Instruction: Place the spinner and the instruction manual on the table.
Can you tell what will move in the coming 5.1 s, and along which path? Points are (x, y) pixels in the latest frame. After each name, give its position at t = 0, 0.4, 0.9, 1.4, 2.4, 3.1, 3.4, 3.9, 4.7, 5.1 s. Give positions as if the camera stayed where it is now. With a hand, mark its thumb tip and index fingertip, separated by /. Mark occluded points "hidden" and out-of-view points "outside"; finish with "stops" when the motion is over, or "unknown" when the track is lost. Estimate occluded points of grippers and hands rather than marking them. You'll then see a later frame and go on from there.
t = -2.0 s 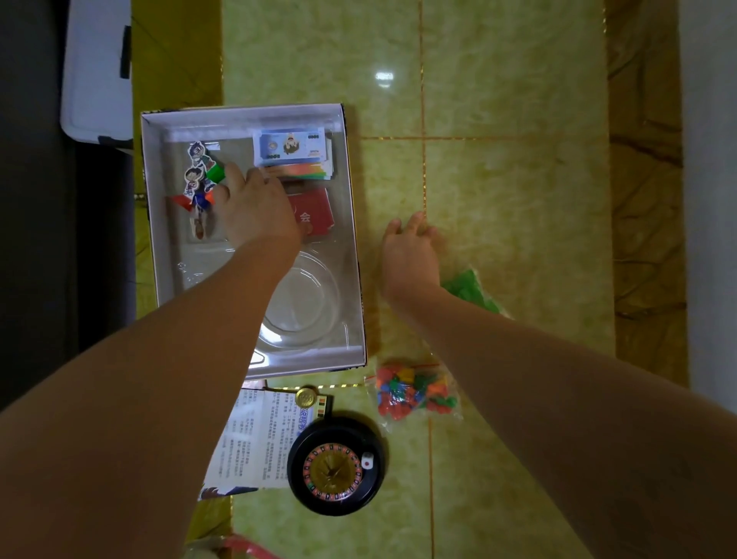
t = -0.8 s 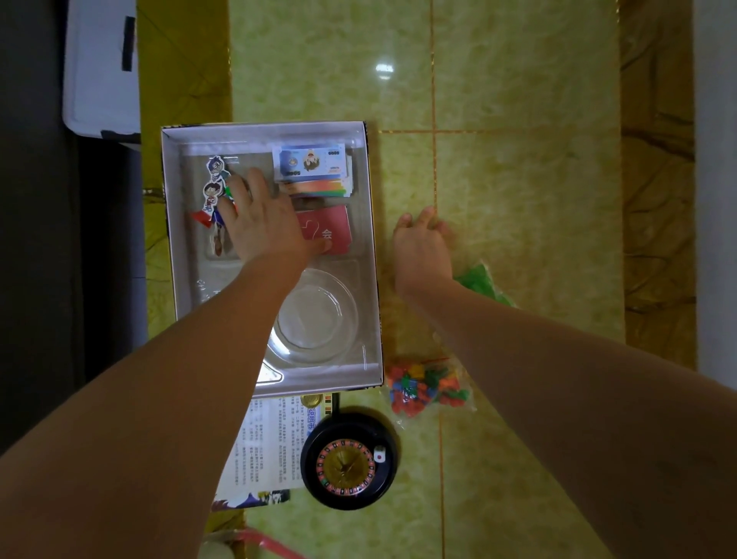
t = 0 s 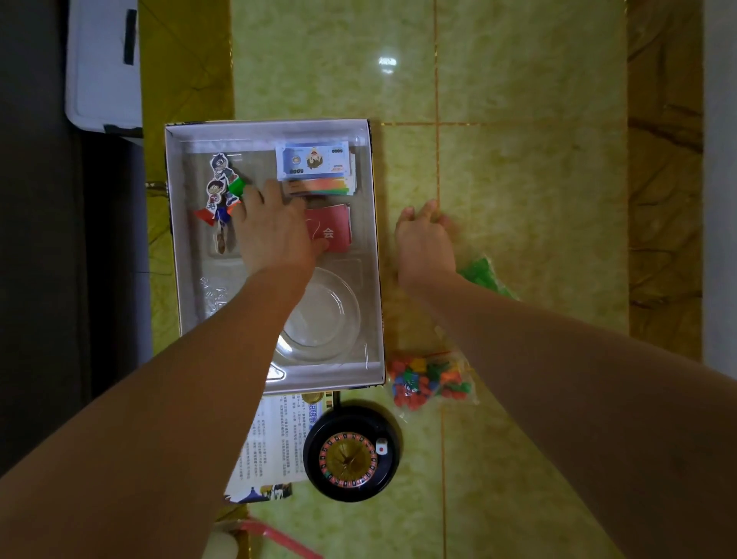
deck of red chance cards: (325, 228) (327, 232) (332, 238) (321, 208) (482, 437) (416, 455) stops
stack of multicolored game banknotes: (316, 168) (316, 168) (316, 168) (316, 168) (316, 168) (316, 168) (316, 168) (316, 168) (338, 174) (332, 164)
left hand: (326, 241)/(295, 206) (322, 245)/(310, 205) (319, 241)/(305, 207) (330, 227)/(320, 206) (459, 442)/(446, 434) (384, 458)/(392, 443) (360, 384)/(367, 374) (304, 236)/(307, 214) (319, 178)/(329, 178) (321, 158)/(325, 179)
right hand: (419, 257)/(416, 204) (420, 257)/(416, 203) (416, 257)/(416, 204) (417, 262)/(415, 205) (499, 414)/(500, 425) (443, 434)/(437, 407) (427, 342)/(423, 327) (388, 291)/(399, 258) (399, 281)/(400, 247) (399, 281)/(400, 245)

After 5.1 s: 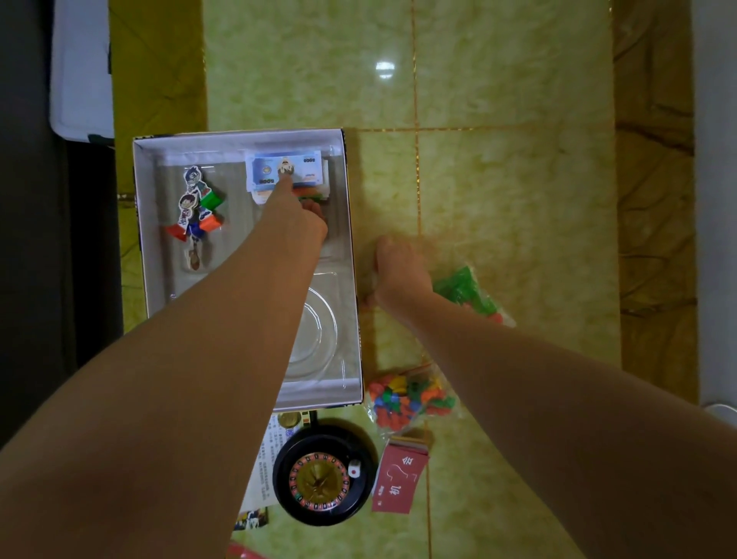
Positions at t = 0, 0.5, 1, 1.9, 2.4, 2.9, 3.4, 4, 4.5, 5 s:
stack of multicolored game banknotes: (288, 175) (287, 186) (326, 235) (458, 479) (455, 466) (457, 475) stops
bunch of character tokens with colored bases: (195, 213) (195, 213) (195, 213) (195, 213) (195, 213) (195, 213) (195, 213) (227, 197) (229, 195) (209, 202)
left hand: (294, 167)/(298, 188) (297, 180)/(300, 192) (329, 243)/(321, 257) (399, 482)/(393, 462) (389, 469)/(386, 442) (290, 352)/(288, 333) (191, 248)/(174, 209) (217, 217)/(212, 201) (258, 196)/(222, 193) (220, 205)/(214, 211)
right hand: (379, 291)/(380, 254) (379, 292)/(379, 258) (397, 240)/(389, 239) (462, 484)/(464, 473) (464, 472)/(483, 444) (359, 302)/(365, 283) (381, 241)/(379, 235) stops

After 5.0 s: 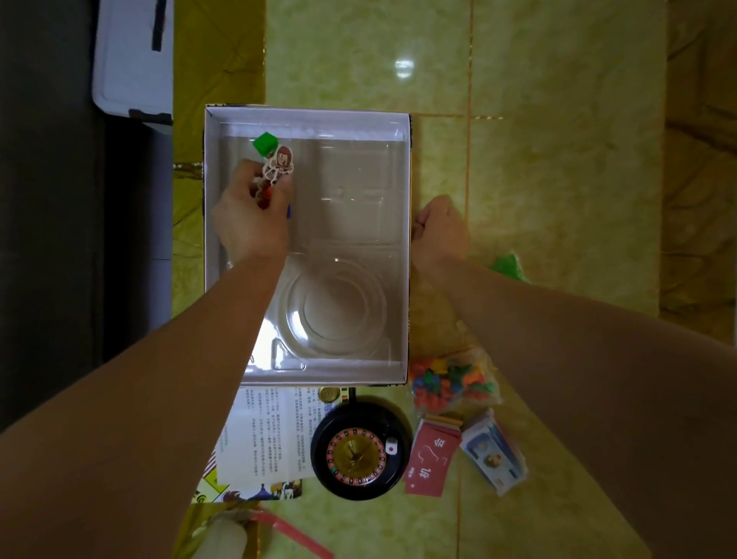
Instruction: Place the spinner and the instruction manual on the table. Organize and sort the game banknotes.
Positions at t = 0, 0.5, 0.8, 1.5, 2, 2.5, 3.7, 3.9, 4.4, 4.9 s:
stack of multicolored game banknotes: (494, 453) (494, 453) (494, 453) (494, 453) (494, 453) (491, 449) (496, 455) (488, 437) (488, 426) (487, 435)
bunch of character tokens with colored bases: (273, 171) (436, 300) (545, 393) (579, 427) (579, 427) (560, 433) (564, 439) stops
character token with blue base: hidden hidden hidden (577, 486) (585, 475) hidden (584, 467) stops
left hand: (284, 173)/(276, 180) (445, 311)/(432, 313) (553, 421)/(530, 409) (544, 457)/(545, 433) (514, 467)/(505, 443) (517, 474)/(510, 440) (435, 478)/(440, 452) (439, 480)/(440, 457) (437, 479)/(446, 451) (437, 478)/(446, 449)
right hand: (426, 228)/(424, 220) (454, 275)/(449, 273) (538, 389)/(541, 403) (586, 432)/(587, 403) (586, 476)/(588, 479) (555, 454)/(561, 401) (478, 454)/(516, 403) (456, 451)/(505, 414) (471, 445)/(506, 416) (474, 452)/(506, 419)

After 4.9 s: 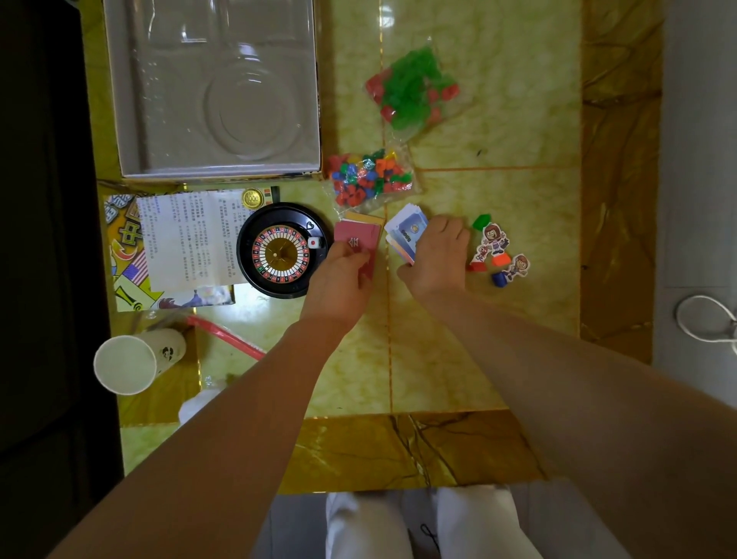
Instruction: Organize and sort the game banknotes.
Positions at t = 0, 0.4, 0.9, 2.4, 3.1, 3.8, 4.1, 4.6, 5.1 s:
stack of multicolored game banknotes: (408, 231) (420, 228) (431, 253) (303, 385) (317, 393) (343, 395) (350, 391) (344, 393) (358, 379)
stack of blue game banknotes: hidden hidden hidden (371, 388) (379, 412) (404, 409) (415, 398) (399, 382) (407, 402)
left hand: (359, 270)/(371, 251) (375, 255)/(377, 246) (418, 243)/(428, 239) (319, 366)/(325, 351) (349, 374)/(347, 373) (379, 369)/(374, 363) (386, 367)/(380, 364) (361, 366)/(362, 363) (392, 352)/(382, 362)
right hand: (403, 263)/(432, 226) (400, 261)/(429, 226) (427, 251)/(429, 225) (400, 350)/(400, 341) (378, 374)/(375, 375) (403, 362)/(390, 348) (405, 360)/(394, 345) (427, 364)/(416, 337) (400, 363)/(388, 352)

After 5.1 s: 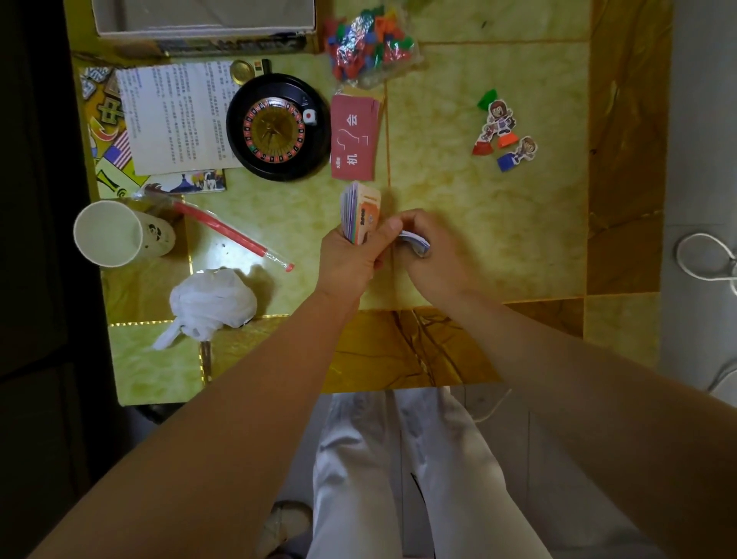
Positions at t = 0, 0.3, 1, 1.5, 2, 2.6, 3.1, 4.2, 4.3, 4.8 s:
stack of multicolored game banknotes: (360, 214) (365, 212) (287, 248) (224, 277) (261, 291) (346, 279) (377, 274) (397, 273) (396, 272) (385, 274)
stack of blue game banknotes: (413, 241) (416, 233) (342, 283) (299, 298) stops
left hand: (395, 219)/(385, 235) (405, 219)/(394, 227) (312, 258)/(303, 278) (245, 277)/(245, 303) (270, 285)/(286, 276) (351, 283)/(360, 272) (380, 279)/(390, 270) (404, 270)/(414, 269) (404, 273)/(410, 269) (384, 269)/(395, 249)
right hand: (403, 244)/(391, 232) (406, 244)/(390, 229) (347, 283)/(351, 273) (308, 289)/(324, 287) (331, 287)/(333, 280) (364, 276)/(356, 271) (397, 272)/(391, 267) (426, 271)/(402, 272) (426, 272)/(402, 273) (425, 267)/(414, 253)

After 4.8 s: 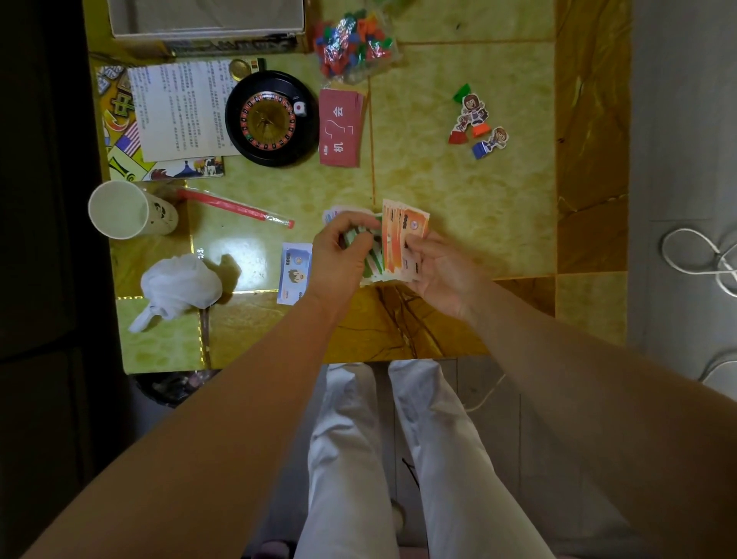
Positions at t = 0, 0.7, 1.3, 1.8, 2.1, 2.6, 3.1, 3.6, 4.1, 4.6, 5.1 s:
stack of multicolored game banknotes: (365, 247) (368, 248) (373, 244) (362, 243) (371, 245) (326, 260) (314, 269) (347, 234) (325, 284) (294, 295) (264, 288)
stack of orange game banknotes: (403, 240) (399, 238) (406, 236) (400, 234) (404, 234) (392, 236) (394, 243) (388, 243) (357, 279) (334, 285) (340, 272)
left hand: (364, 242)/(373, 222) (382, 227)/(388, 243) (378, 234)/(369, 202) (378, 232)/(383, 232) (386, 225)/(385, 234) (326, 241)/(323, 235) (312, 255)/(309, 235) (353, 257)/(376, 221) (332, 270)/(337, 259) (289, 274)/(294, 264) (264, 273)/(266, 251)
right hand: (402, 241)/(392, 228) (399, 235)/(381, 233) (404, 231)/(383, 229) (397, 231)/(382, 225) (403, 230)/(385, 226) (403, 243)/(404, 235) (390, 248)/(388, 243) (376, 255)/(357, 252) (343, 283)/(345, 272) (344, 278)/(344, 277) (352, 267)/(354, 271)

